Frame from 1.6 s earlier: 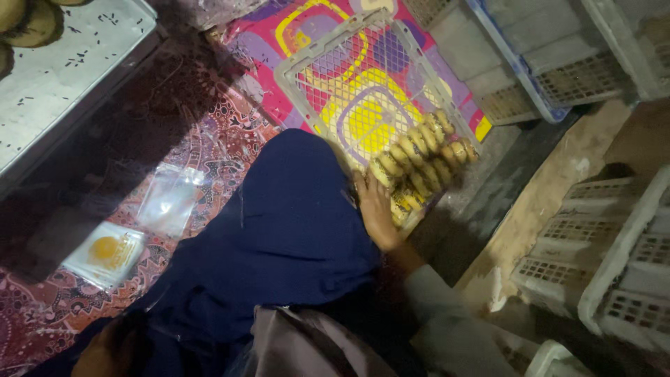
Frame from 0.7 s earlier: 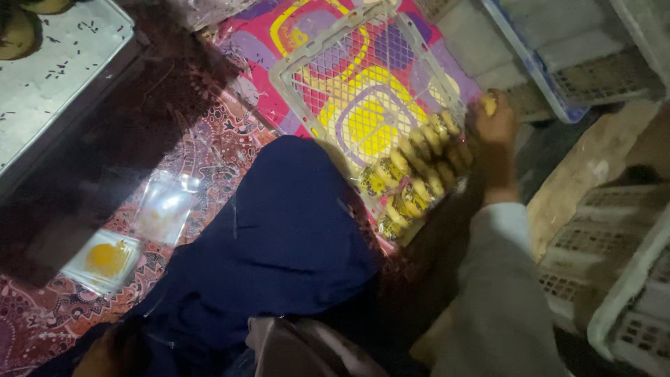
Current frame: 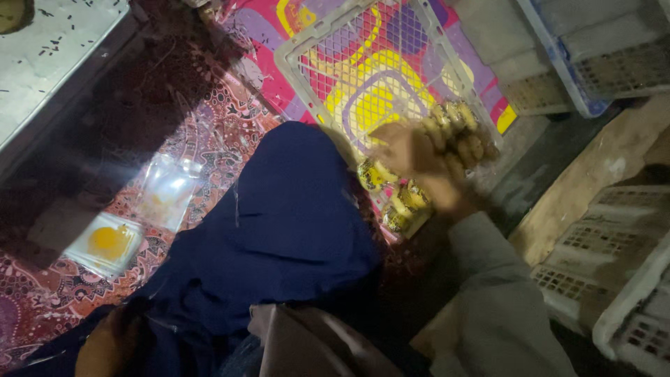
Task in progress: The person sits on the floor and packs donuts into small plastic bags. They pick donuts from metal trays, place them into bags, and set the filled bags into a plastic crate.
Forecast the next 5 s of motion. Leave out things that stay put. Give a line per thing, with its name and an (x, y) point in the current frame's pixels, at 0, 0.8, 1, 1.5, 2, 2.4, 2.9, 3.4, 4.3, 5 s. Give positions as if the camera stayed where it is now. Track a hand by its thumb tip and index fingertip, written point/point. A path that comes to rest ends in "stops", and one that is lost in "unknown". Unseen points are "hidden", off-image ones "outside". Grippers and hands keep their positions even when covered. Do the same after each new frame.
clear bag with yellow logo: hidden hidden hidden hidden hidden hidden hidden hidden (34, 250) outside
white plastic mesh crate: (385, 110) (385, 110) (385, 110) (385, 110) (388, 109) (367, 100) stops
left hand: (140, 316)/(129, 302) (140, 315)/(129, 298) (140, 314)/(129, 297) (146, 309)/(139, 291) (139, 315)/(131, 299) (140, 318)/(138, 303) (131, 315)/(124, 301) (100, 287)/(90, 280) (6, 265)/outside outside
right hand: (367, 152)/(370, 139) (387, 208)/(384, 183) (429, 168)/(447, 145) (481, 162)/(463, 146) (499, 133)/(478, 130) (457, 110)/(478, 92) (383, 150)/(386, 133) (341, 174)/(342, 165) (48, 224)/(50, 213) outside

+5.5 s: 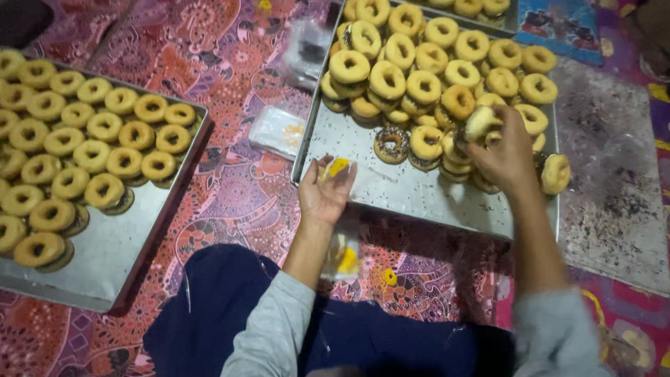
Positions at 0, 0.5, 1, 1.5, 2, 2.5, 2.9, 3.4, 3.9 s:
chocolate sprinkle donut: (481, 125) (360, 234) (327, 264) (248, 371) (245, 366) (262, 344) (248, 323) (350, 269) hidden
clear bag with yellow logo: (337, 174) (345, 219) (327, 264) (245, 363) (244, 364) (262, 339) (246, 326) (350, 269) hidden
left hand: (312, 161)/(327, 161) (301, 190)/(314, 171) (347, 325)/(339, 278) (236, 324)/(246, 318) (231, 339)/(236, 328) (239, 320)/(255, 309) (225, 328)/(231, 332) (335, 275)/(330, 270) (354, 253)/(357, 243)
right hand: (465, 145)/(494, 105) (356, 258)/(378, 220) (340, 284)/(345, 247) (253, 351)/(258, 345) (306, 293)/(304, 282) (280, 316)/(283, 292) (285, 303)/(270, 302) (357, 259)/(364, 247) (367, 243)/(370, 241)

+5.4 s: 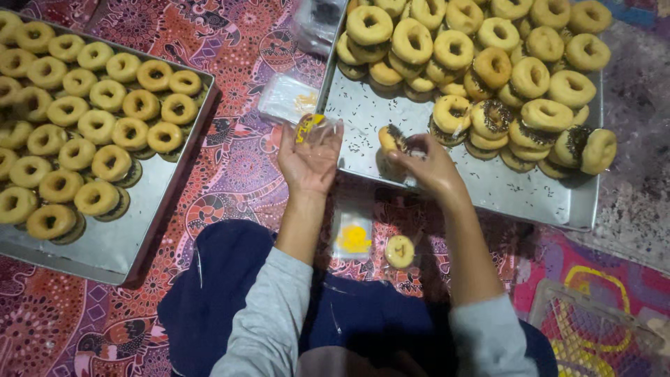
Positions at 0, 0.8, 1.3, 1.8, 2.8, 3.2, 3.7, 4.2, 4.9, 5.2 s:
chocolate sprinkle donut: (396, 143) (363, 190) (314, 256) (262, 325) (259, 273) (324, 272) hidden hidden (402, 256) (402, 256)
chocolate sprinkle donut: (598, 151) (598, 151) (598, 151) (598, 151) (598, 151) (598, 151) (598, 151) (598, 151) (577, 142) (610, 148)
clear bag with yellow logo: (312, 130) (356, 184) (302, 291) (263, 318) (262, 274) (324, 269) hidden hidden (401, 255) (401, 255)
clear bag with yellow logo: hidden hidden hidden hidden hidden hidden (355, 229) (380, 206) (428, 172) (410, 160)
left hand: (282, 125)/(306, 119) (368, 203)/(367, 178) (279, 290)/(285, 282) (257, 296)/(261, 284) (237, 292)/(245, 294) (310, 266)/(307, 265) (349, 220)/(351, 215) (371, 194)/(370, 179) (427, 163)/(418, 135) (401, 143)/(403, 133)
right hand: (389, 158)/(407, 142) (367, 211)/(391, 177) (307, 286)/(307, 267) (258, 319)/(243, 301) (295, 272)/(297, 273) (335, 251)/(345, 237) (397, 223)/(410, 215) (393, 219)/(402, 201) (547, 152)/(570, 149) (585, 150)/(610, 140)

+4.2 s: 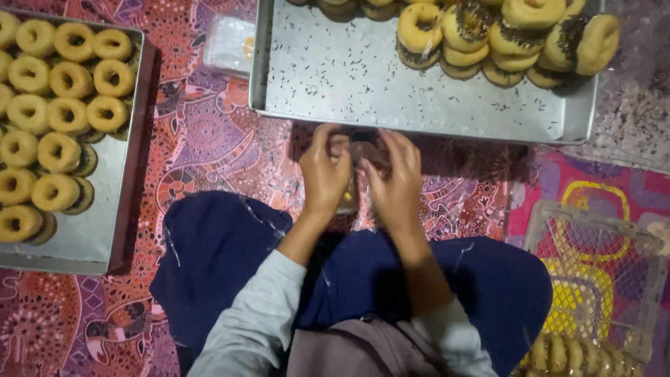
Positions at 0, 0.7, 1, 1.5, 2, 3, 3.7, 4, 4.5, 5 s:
chocolate sprinkle donut: (597, 44) (589, 42) (632, 44) (393, 151) (387, 168) (228, 333) (215, 312) (256, 305) (259, 287) (424, 201)
clear bag with yellow logo: (356, 157) (405, 109) (383, 98) (385, 138) (384, 163) (233, 316) (220, 300) (255, 294) (259, 279) (423, 202)
left hand: (344, 145)/(340, 127) (402, 98)/(388, 64) (369, 77)/(372, 64) (343, 104)/(360, 76) (396, 228)/(362, 190) (205, 302)/(210, 297) (208, 309)/(208, 292) (203, 280)/(227, 268) (231, 282)/(230, 293) (377, 209)/(384, 190)
right hand: (373, 170)/(379, 149) (553, 61)/(583, 52) (601, 50)/(634, 32) (382, 182)/(420, 136) (383, 188)/(417, 150) (236, 327)/(239, 320) (272, 294)/(264, 255) (273, 268)/(260, 266) (280, 259)/(289, 262) (429, 200)/(419, 197)

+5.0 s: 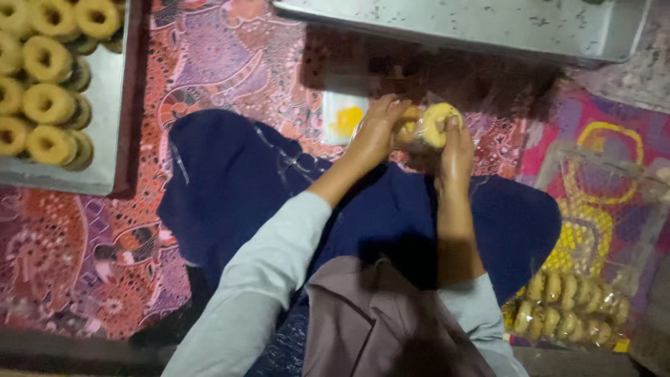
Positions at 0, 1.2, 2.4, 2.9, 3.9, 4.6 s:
chocolate sprinkle donut: (406, 124) (561, 192) hidden hidden hidden hidden
chocolate sprinkle donut: (441, 125) (595, 194) hidden hidden hidden hidden
clear bag with yellow logo: (406, 124) (560, 192) hidden hidden hidden hidden
clear bag with yellow logo: (441, 125) (595, 194) hidden hidden hidden hidden
clear bag with yellow logo: hidden hidden (361, 107) (354, 87) (364, 81) (325, 88)
left hand: (395, 127)/(405, 104) (384, 93)/(377, 92) (374, 120)/(373, 92) (367, 117)/(371, 107) (369, 117)/(358, 73) (306, 77)/(302, 62)
right hand: (448, 121)/(436, 121) (588, 200)/(578, 191) (383, 108)/(385, 98) (379, 131)/(374, 107) (366, 120)/(368, 94) outside

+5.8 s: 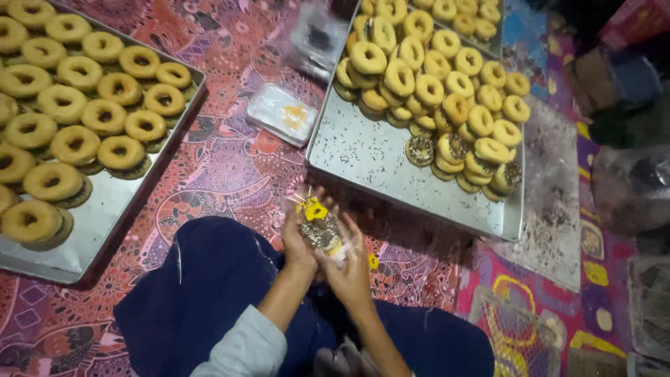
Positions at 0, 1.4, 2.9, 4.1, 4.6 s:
chocolate sprinkle donut: (319, 229) (247, 301) (365, 259) (385, 256) hidden
clear bag with yellow logo: (317, 220) (249, 291) (365, 259) (385, 256) hidden
clear bag with yellow logo: hidden hidden (325, 243) (341, 239) (345, 236)
left hand: (300, 202)/(321, 189) (239, 280)/(241, 268) (314, 235)/(316, 221) (337, 231)/(337, 228) (342, 229)/(341, 224)
right hand: (320, 241)/(347, 210) (286, 272)/(284, 247) (369, 250)/(374, 240) (345, 238)/(356, 221) (357, 237)/(354, 231)

